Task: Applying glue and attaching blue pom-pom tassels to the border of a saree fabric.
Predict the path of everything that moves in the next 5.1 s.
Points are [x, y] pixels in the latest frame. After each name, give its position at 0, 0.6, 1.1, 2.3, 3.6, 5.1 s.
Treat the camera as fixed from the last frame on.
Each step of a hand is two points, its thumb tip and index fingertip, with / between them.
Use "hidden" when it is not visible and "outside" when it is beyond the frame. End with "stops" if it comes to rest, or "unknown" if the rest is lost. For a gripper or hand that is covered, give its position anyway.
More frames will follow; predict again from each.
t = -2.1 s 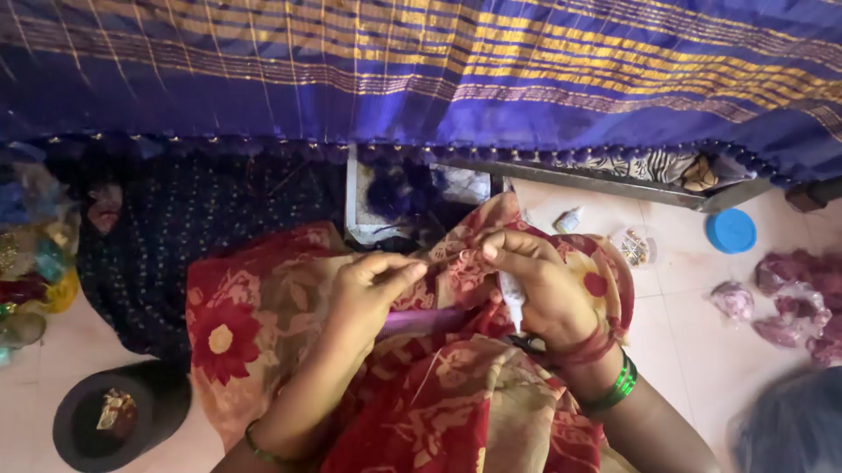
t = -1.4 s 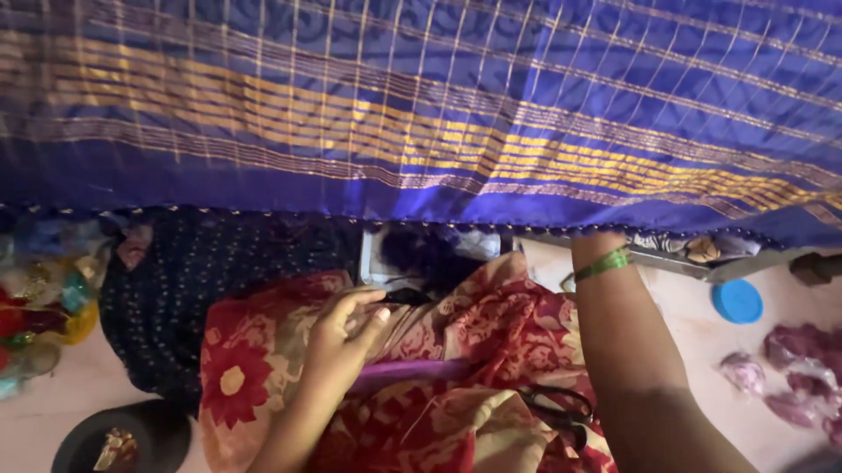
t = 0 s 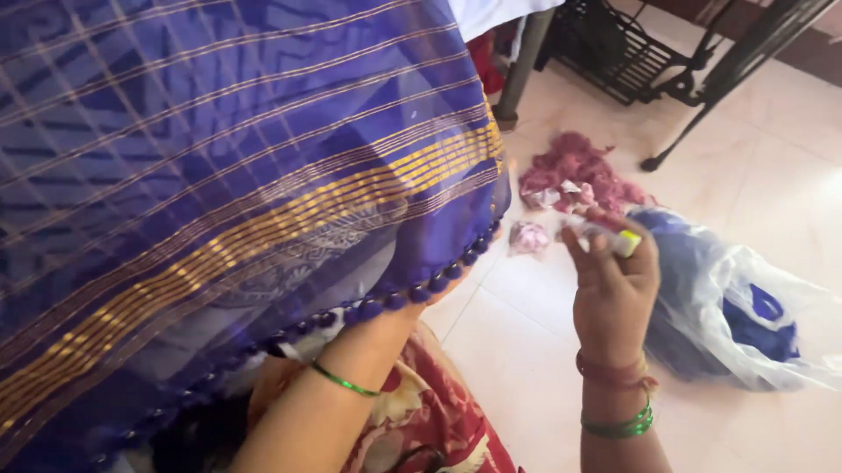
white glue bottle with yellow base: [605, 235] [592, 267] [586, 276] [580, 310] [535, 352] [522, 351]
blue saree with gold stripes and tassels: [237, 191] [264, 190] [264, 193] [257, 197] [256, 195] [254, 205]
left hand: [416, 183]/[474, 165] [458, 186]/[520, 174] [457, 194]/[526, 180] [480, 206]/[501, 218] [480, 207]/[491, 231] [485, 215]/[518, 210]
right hand: [595, 238]/[601, 220] [597, 273]/[604, 247] [584, 277]/[596, 259] [577, 307]/[586, 265] [541, 350]/[499, 281] [529, 353]/[488, 284]

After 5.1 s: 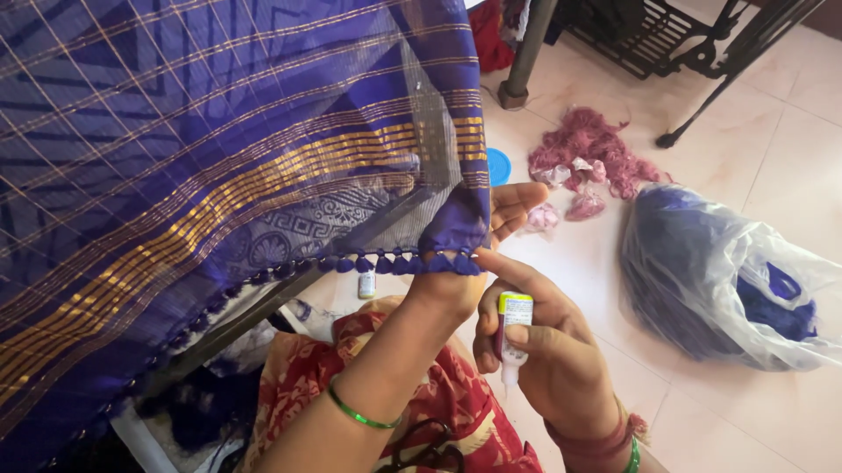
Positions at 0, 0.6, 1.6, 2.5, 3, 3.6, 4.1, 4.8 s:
white glue bottle with yellow base: [513, 331] [511, 334] [575, 303] [542, 300] [537, 295] [518, 300] [514, 302] [499, 308]
blue saree with gold stripes and tassels: [237, 177] [238, 178] [254, 169] [288, 167] [280, 172] [269, 173] [263, 178] [264, 181]
left hand: [479, 190]/[515, 185] [478, 194]/[514, 189] [325, 216]/[358, 210] [426, 220]/[487, 244] [381, 202]/[454, 202] [366, 193]/[431, 181] [366, 196]/[429, 182] [370, 203]/[420, 191]
right hand: [519, 333]/[480, 262] [505, 338]/[484, 261] [584, 296]/[559, 232] [529, 288]/[508, 240] [514, 290]/[512, 236] [495, 302]/[486, 251] [491, 301]/[485, 247] [477, 309]/[466, 256]

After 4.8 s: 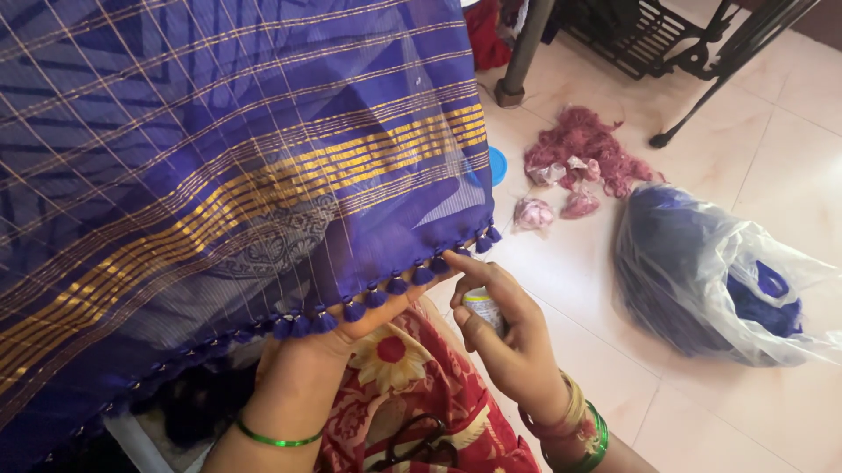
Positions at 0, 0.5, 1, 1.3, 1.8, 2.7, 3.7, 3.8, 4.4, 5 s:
white glue bottle with yellow base: [482, 313] [497, 301] [497, 258] [490, 258] [495, 257] [469, 268] [475, 255] [482, 253] [477, 254] [446, 273]
blue saree with gold stripes and tassels: [243, 184] [231, 190] [215, 197] [212, 197] [207, 196] [203, 201] [197, 202] [194, 204] [192, 202] [186, 205]
left hand: [353, 207]/[403, 195] [358, 205]/[406, 194] [362, 206]/[421, 196] [359, 209]/[417, 198] [351, 203]/[415, 192] [362, 218]/[406, 209] [346, 204]/[403, 192] [344, 204]/[400, 191] [343, 205]/[398, 189] [426, 272]/[403, 228]
right hand: [459, 313]/[449, 260] [477, 296]/[484, 245] [492, 269]/[510, 231] [482, 271]/[502, 234] [485, 267]/[505, 233] [462, 279]/[479, 246] [468, 266]/[483, 234] [470, 263]/[486, 231] [471, 265]/[485, 234] [436, 287]/[450, 253]

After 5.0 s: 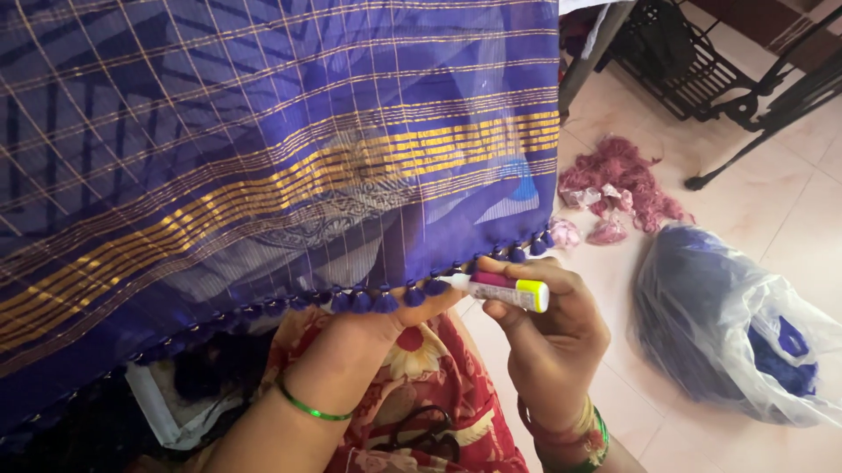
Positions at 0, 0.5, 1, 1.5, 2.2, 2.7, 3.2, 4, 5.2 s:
white glue bottle with yellow base: [504, 289] [542, 288] [544, 272] [532, 270] [497, 274] [516, 273] [517, 268] [558, 245] [529, 254]
blue saree with gold stripes and tassels: [270, 177] [277, 171] [230, 164] [230, 164] [230, 164] [230, 164] [243, 145] [301, 158] [298, 164]
left hand: [471, 285]/[458, 238] [474, 277]/[467, 226] [459, 276]/[470, 265] [480, 292]/[479, 272] [471, 298]/[474, 278] [244, 410]/[242, 407] [177, 458]/[190, 437] [359, 215]/[423, 209] [373, 218]/[437, 212]
right hand: [491, 300]/[513, 271] [520, 300]/[543, 271] [548, 277]/[550, 261] [540, 276]/[538, 255] [514, 274]/[498, 259] [522, 278]/[515, 271] [518, 272]/[514, 263] [569, 252]/[569, 229] [521, 257]/[536, 236]

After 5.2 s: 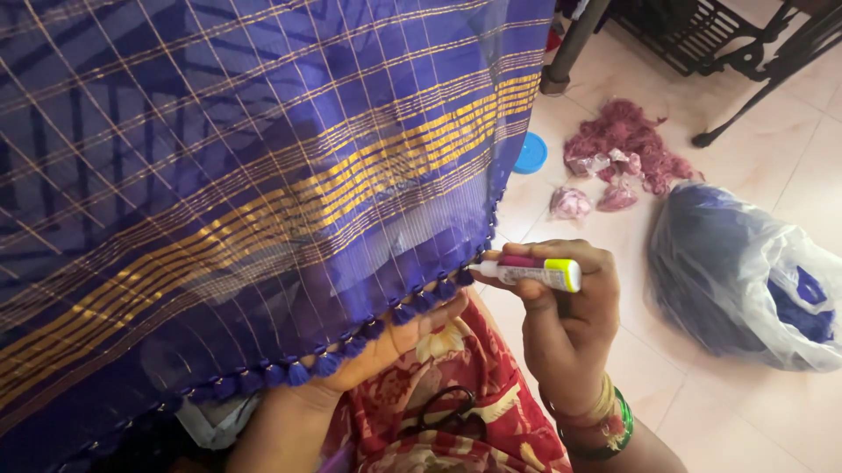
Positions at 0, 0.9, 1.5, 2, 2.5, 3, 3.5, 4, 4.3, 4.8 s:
white glue bottle with yellow base: [531, 272] [515, 276] [502, 287] [484, 304] [466, 322] [464, 326] [445, 330] [425, 329] [508, 298] [521, 257]
blue saree with gold stripes and tassels: [263, 197] [251, 205] [243, 203] [226, 211] [218, 222] [215, 221] [198, 224] [208, 213] [198, 171] [202, 170]
left hand: [351, 254]/[424, 234] [362, 248]/[444, 254] [415, 277]/[461, 283] [376, 259]/[413, 254] [388, 279]/[423, 273] [447, 309]/[451, 293] [434, 319]/[441, 296] [434, 308]/[447, 301] [279, 253]/[322, 234] [220, 259]/[263, 234]
right hand: [523, 277]/[538, 251] [508, 284]/[522, 257] [494, 293]/[510, 267] [478, 312]/[492, 282] [466, 329]/[479, 298] [461, 335]/[476, 299] [440, 340]/[455, 303] [420, 341]/[430, 306] [502, 307]/[516, 281] [528, 266]/[528, 223]

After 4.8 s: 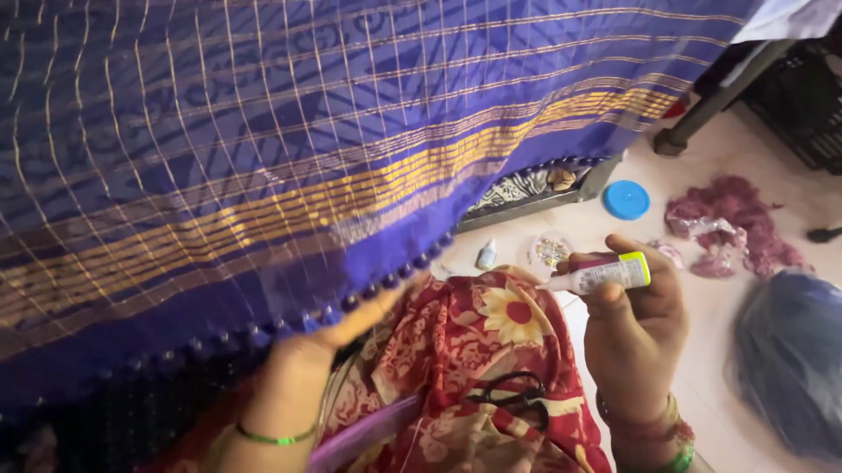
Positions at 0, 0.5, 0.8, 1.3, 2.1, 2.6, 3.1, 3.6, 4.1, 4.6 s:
white glue bottle with yellow base: [603, 275] [554, 261] [543, 261] [538, 269] [507, 285] [493, 294] [479, 300] [449, 310] [433, 320] [424, 322]
blue saree with gold stripes and tassels: [322, 158] [324, 201] [326, 207] [320, 206] [310, 204] [309, 204] [304, 205] [300, 200] [304, 199] [313, 191]
left hand: [321, 233]/[360, 219] [350, 277]/[420, 246] [348, 283]/[415, 251] [356, 270]/[406, 254] [359, 280]/[424, 265] [365, 284]/[427, 266] [375, 299]/[421, 280] [361, 286]/[420, 281] [378, 284]/[423, 294] [408, 285]/[435, 285]
right hand: [609, 283]/[614, 245] [556, 274]/[563, 250] [544, 265]/[556, 243] [539, 274]/[549, 253] [501, 292]/[514, 271] [488, 299]/[503, 281] [465, 305]/[480, 284] [442, 318]/[453, 290] [426, 324]/[441, 298] [418, 326]/[432, 300]

